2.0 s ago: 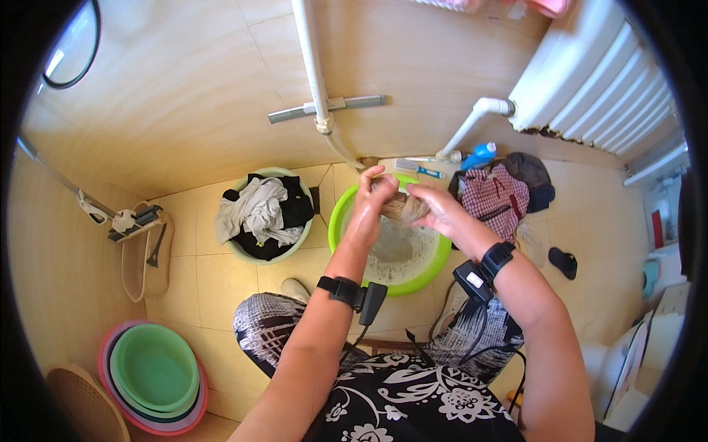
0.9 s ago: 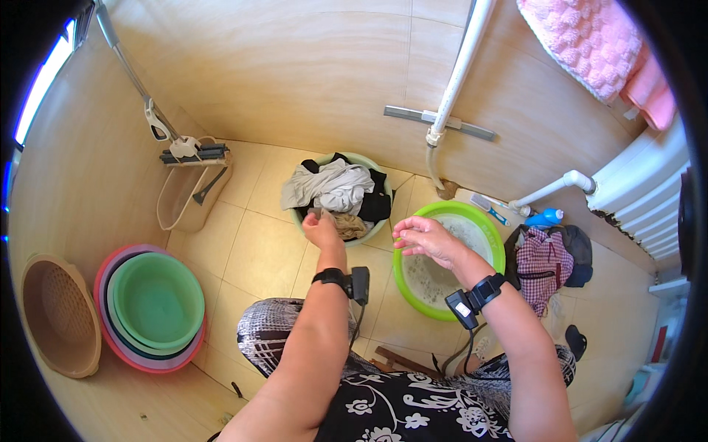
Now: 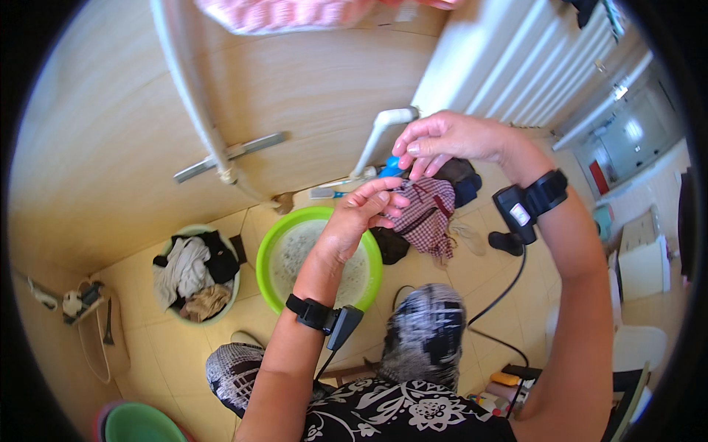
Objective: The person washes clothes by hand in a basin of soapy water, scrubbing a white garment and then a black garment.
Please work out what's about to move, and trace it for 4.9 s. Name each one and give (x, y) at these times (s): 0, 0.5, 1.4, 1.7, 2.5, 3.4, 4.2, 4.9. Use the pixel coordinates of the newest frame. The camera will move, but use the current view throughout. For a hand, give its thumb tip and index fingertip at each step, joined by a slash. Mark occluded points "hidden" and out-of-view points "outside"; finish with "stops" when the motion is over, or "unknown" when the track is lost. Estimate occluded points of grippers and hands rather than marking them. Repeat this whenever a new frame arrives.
red checkered garment: (424, 214) (418, 205) (435, 239) (427, 249) stops
dark gray garment: (451, 175) (451, 175) (451, 175) (417, 182) (333, 196) (311, 264) (308, 256) (320, 273)
left hand: (383, 192)/(395, 182) (404, 224)/(403, 217) (413, 226)/(409, 221) (388, 225)/(383, 227) (282, 216)/(283, 208) (320, 306)/(306, 274) (321, 276)/(321, 274) (325, 302)/(311, 272)
right hand: (403, 151)/(393, 157) (396, 225)/(406, 201) (398, 225)/(401, 211) (405, 215)/(408, 211) (369, 174)/(352, 174) (335, 289)/(321, 265) (321, 244)/(322, 232) (335, 293)/(324, 282)

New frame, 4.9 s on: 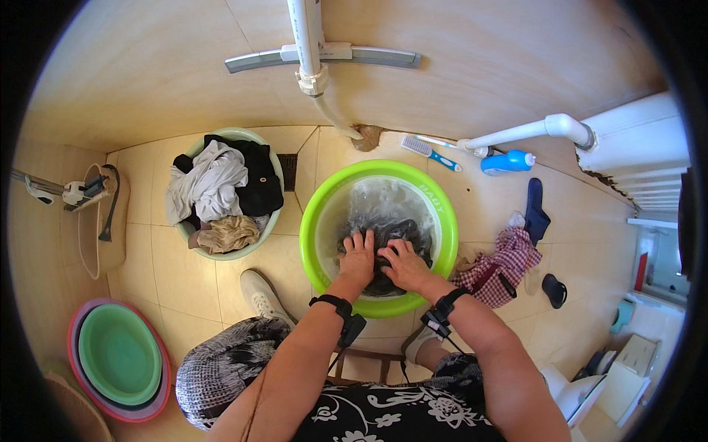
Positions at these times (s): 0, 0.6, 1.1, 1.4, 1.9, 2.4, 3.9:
dark gray garment: (384, 252) (383, 259) (378, 256) (378, 259) (375, 260) (395, 266) (427, 262)
left hand: (367, 270)/(366, 231) (381, 244)/(374, 223) (375, 290)/(369, 240) (370, 278)/(363, 240) (372, 261)/(370, 235) (418, 258)/(413, 242) (385, 273)/(392, 253)
right hand: (384, 271)/(379, 254) (386, 208)/(391, 218) (379, 282)/(378, 253) (378, 280)/(376, 247) (385, 258)/(386, 235) (402, 277)/(419, 230) (481, 284)/(491, 233)

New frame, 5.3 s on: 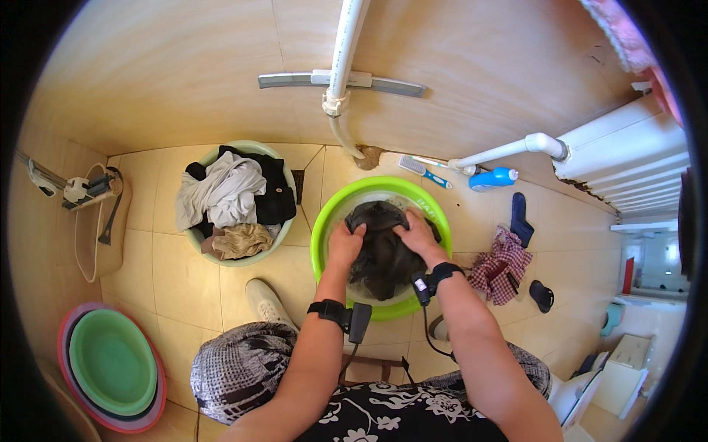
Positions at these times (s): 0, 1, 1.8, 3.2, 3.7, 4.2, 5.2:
dark gray garment: (383, 250) (386, 256) (377, 265) (386, 253) (378, 261) (385, 264) (367, 261)
left hand: (364, 225)/(357, 221) (363, 236)/(351, 226) (370, 239)/(365, 228) (377, 224)/(365, 220) (354, 221)/(364, 219) (371, 223)/(377, 232) (424, 280)/(430, 267)
right hand: (396, 230)/(402, 213) (403, 229)/(412, 216) (393, 265)/(395, 257) (408, 220)/(414, 222) (381, 251)/(375, 231) (385, 229)/(392, 230) (451, 179)/(434, 181)

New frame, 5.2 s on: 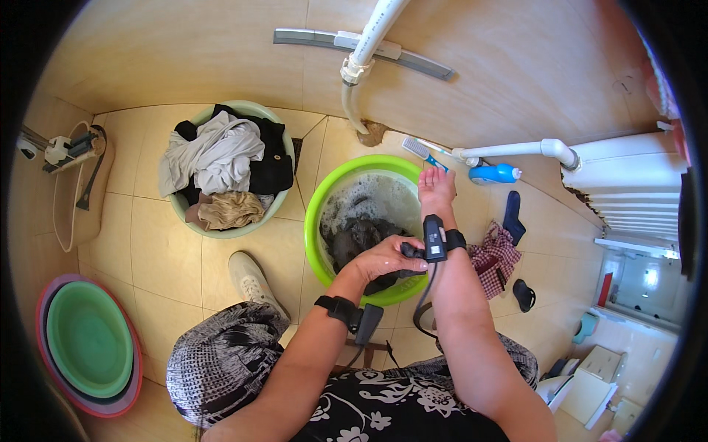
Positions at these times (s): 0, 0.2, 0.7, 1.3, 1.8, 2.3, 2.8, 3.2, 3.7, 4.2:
dark gray garment: (365, 243) (366, 244) (366, 246) (371, 243) (386, 233) (375, 248) (381, 248) (378, 248) (374, 238) (375, 239)
left hand: (424, 268)/(430, 256) (432, 269)/(437, 257) (427, 272)/(433, 261) (422, 262)/(427, 249) (358, 192)/(357, 183) (349, 204)/(355, 201) (371, 199)/(377, 206) (352, 208)/(355, 209) (362, 191)/(373, 194) (349, 200)/(354, 207)
right hand: (456, 168)/(438, 167) (423, 159)/(423, 163) (447, 164)/(441, 164) (444, 171)/(426, 176) (427, 192)/(399, 205) (377, 217)/(373, 202) (383, 206)/(388, 208) (387, 213)/(395, 204) (368, 224)/(369, 217) (384, 218)/(390, 206)

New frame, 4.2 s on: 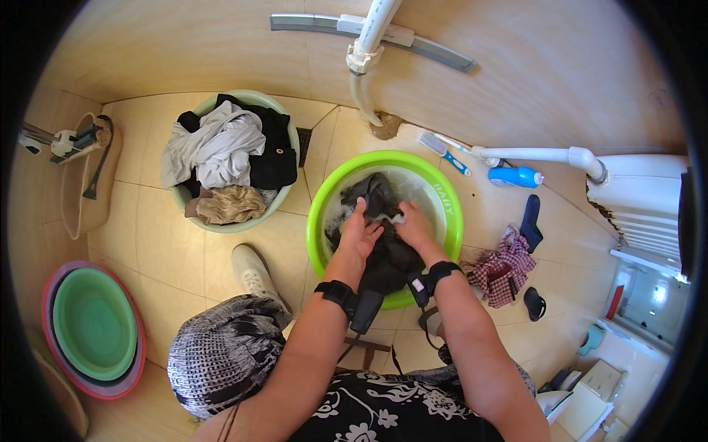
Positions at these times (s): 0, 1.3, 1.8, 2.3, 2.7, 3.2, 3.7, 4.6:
dark gray garment: (385, 238) (376, 250) (396, 231) (389, 239) (380, 242) (384, 239) (395, 240) (391, 237)
left hand: (359, 196)/(365, 202) (383, 198)/(398, 206) (361, 193)/(371, 195) (358, 196)/(365, 198) (383, 192)/(398, 204) (401, 191)/(420, 195) (394, 202)/(415, 203) (361, 187)/(378, 185)
right hand: (395, 215)/(403, 203) (388, 218)/(395, 219) (429, 194)/(420, 199) (389, 217)/(385, 200) (392, 213)/(398, 208) (414, 192)/(421, 194) (413, 201)/(414, 207) (393, 189)/(403, 190)

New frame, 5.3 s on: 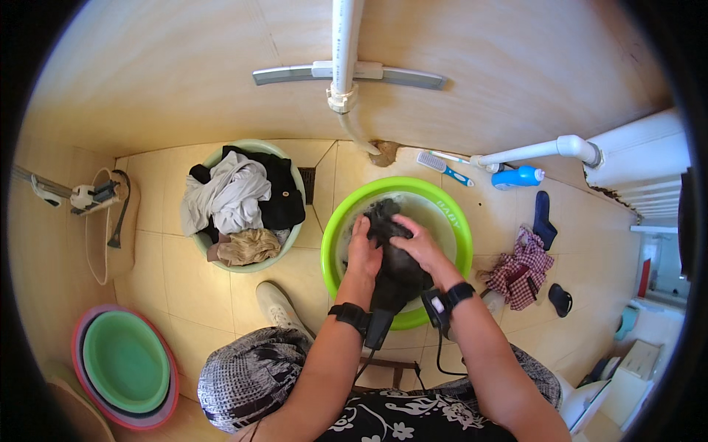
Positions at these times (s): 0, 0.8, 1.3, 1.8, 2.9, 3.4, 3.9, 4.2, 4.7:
left hand: (363, 218)/(368, 216) (381, 230)/(384, 225) (376, 213)/(392, 215) (371, 223)/(372, 217) (373, 224)/(377, 224) (376, 220)/(379, 216) (367, 222)/(370, 220) (366, 224)/(376, 221) (390, 222)/(409, 226)
right hand: (394, 241)/(397, 220) (410, 232)/(421, 219) (379, 261)/(381, 242) (414, 220)/(424, 214) (405, 230)/(413, 220) (379, 266)/(376, 248) (410, 222)/(419, 216) (401, 235)/(399, 218) (399, 226)/(405, 223)

